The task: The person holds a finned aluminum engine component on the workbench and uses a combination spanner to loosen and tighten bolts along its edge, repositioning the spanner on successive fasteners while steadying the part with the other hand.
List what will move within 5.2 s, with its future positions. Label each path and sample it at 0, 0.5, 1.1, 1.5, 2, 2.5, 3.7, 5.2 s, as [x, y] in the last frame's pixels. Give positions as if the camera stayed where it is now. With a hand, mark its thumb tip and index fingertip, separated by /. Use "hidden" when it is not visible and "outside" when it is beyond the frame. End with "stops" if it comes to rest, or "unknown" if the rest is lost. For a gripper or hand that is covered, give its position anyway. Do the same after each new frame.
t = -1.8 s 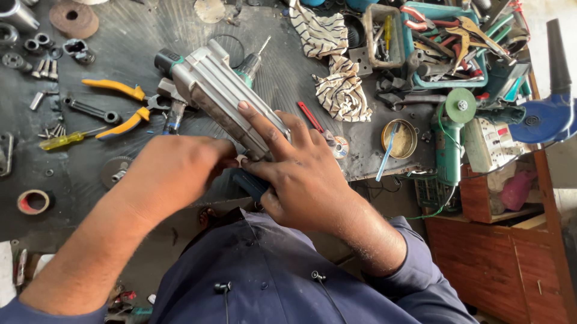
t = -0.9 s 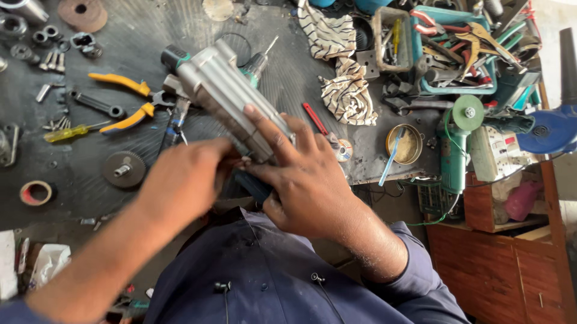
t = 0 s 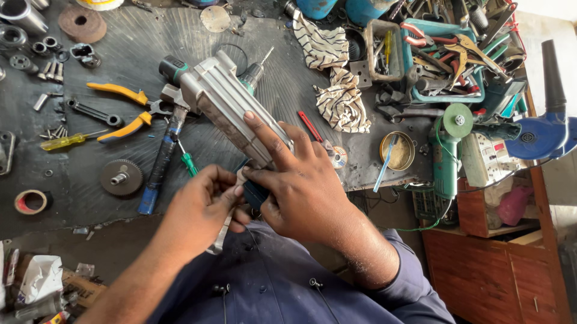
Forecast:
steel combination spanner: [229, 212] [235, 171] [236, 185] [243, 170] [235, 184] [241, 181] [243, 173] [238, 176]
left hand: [239, 187]/[240, 190] [227, 175]/[230, 165] [238, 187]/[239, 188] [241, 176]/[238, 173] [231, 192]/[233, 178] [242, 180]/[241, 184] [222, 186]/[235, 169] [234, 195]/[231, 191]
right hand: [272, 204]/[249, 174] [271, 204]/[243, 172] [273, 203]/[250, 175] [274, 206]/[248, 175] [276, 198]/[252, 174] [273, 204]/[246, 178] [272, 208]/[247, 175] [275, 196]/[261, 122]

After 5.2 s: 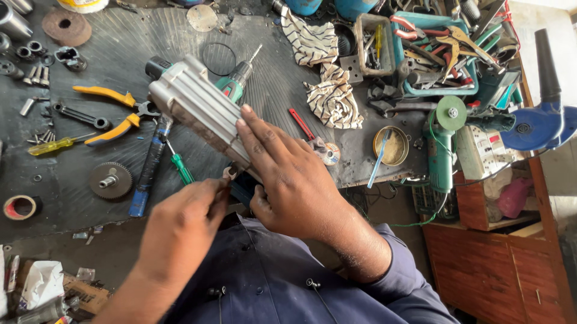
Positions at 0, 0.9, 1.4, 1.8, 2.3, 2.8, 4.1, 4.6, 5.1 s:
finned aluminum engine component: [218, 119] [227, 124] [230, 132] [227, 125] [216, 122] stops
steel combination spanner: [226, 176] [232, 174] [228, 171] [227, 167] [227, 174] [229, 174] [226, 176] [225, 177] [210, 202]
left hand: [223, 195]/[220, 191] [232, 198]/[228, 178] [243, 206]/[225, 176] [226, 201]/[225, 171] [210, 201]/[225, 179] [213, 203]/[225, 176] [217, 208]/[224, 177] [219, 207]/[223, 180] [221, 202]/[211, 191]
right hand: [263, 194]/[245, 119] [276, 198]/[248, 117] [261, 203]/[249, 124] [267, 200]/[247, 119] [262, 205]/[238, 124] stops

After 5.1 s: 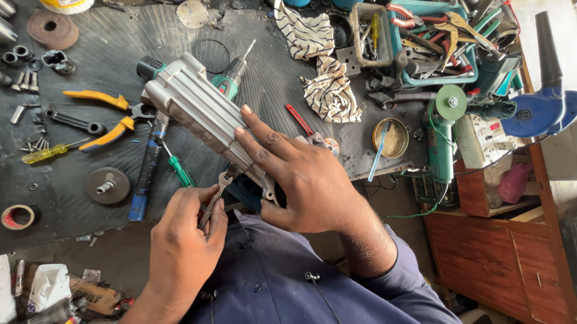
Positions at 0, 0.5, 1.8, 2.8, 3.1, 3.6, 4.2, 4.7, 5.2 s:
steel combination spanner: [210, 205] [224, 190] [222, 193] [202, 177] [209, 185] [227, 201] [213, 178] [224, 193] [223, 191]
left hand: [221, 205]/[210, 194] [224, 199]/[225, 193] [220, 202]/[218, 172] [189, 188]/[203, 177] [207, 193]/[215, 169] [229, 201]/[222, 183] [209, 184]/[221, 175] [222, 202]/[224, 184] [226, 190]/[222, 181]

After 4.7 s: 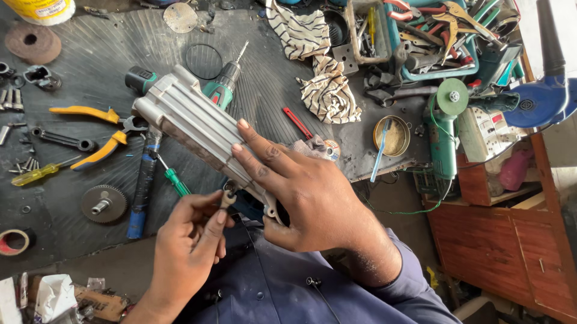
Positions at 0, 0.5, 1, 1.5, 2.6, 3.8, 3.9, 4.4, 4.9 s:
finned aluminum engine component: [206, 135] [207, 138] [218, 131] [222, 128] [204, 148] stops
steel combination spanner: [225, 205] [223, 203] [225, 183] [214, 175] [222, 201] [219, 197] [222, 198] [225, 238] [220, 196]
left hand: [222, 215]/[223, 196] [226, 203]/[221, 193] [224, 190]/[222, 185] [211, 179]/[210, 179] [225, 202]/[220, 201] [213, 205]/[214, 193] [217, 208]/[216, 202] [226, 205]/[220, 204] [216, 199]/[214, 189]
right hand: [274, 221]/[236, 143] [260, 224]/[235, 145] [268, 220]/[244, 136] [273, 205]/[244, 123] [273, 227]/[231, 154] [267, 229]/[235, 156] stops

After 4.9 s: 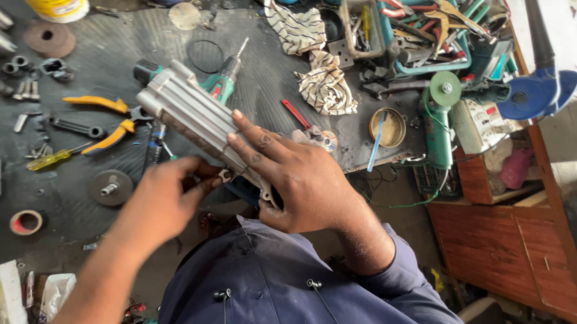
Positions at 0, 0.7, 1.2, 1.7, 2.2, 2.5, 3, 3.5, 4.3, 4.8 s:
steel combination spanner: [221, 178] [218, 219] [220, 178] [222, 190] [220, 223] [221, 179] [220, 186] [220, 193] [213, 212] [208, 224]
left hand: [217, 181]/[216, 172] [225, 187]/[221, 185] [217, 188]/[211, 189] [217, 198]/[219, 188] [224, 192]/[223, 188] [208, 183]/[215, 173] [215, 191]/[217, 187] [225, 192]/[226, 209] [185, 156]/[183, 155] [218, 201]/[223, 205]

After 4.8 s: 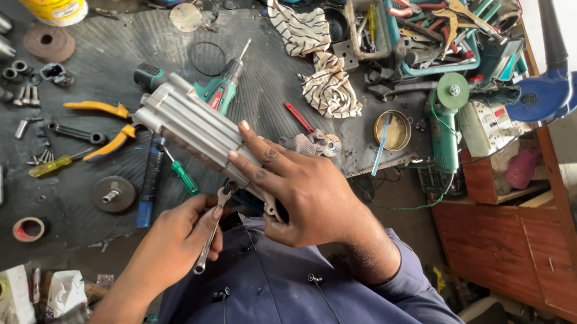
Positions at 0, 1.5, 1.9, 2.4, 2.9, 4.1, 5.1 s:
steel combination spanner: [211, 231] [222, 188] [222, 192] [219, 229] [222, 186] [222, 185] [223, 180]
left hand: [220, 209]/[225, 211] [221, 193]/[224, 201] [216, 196]/[215, 195] [225, 195]/[231, 206] [214, 189]/[216, 183] [215, 192]/[218, 189] [210, 189]/[211, 177]

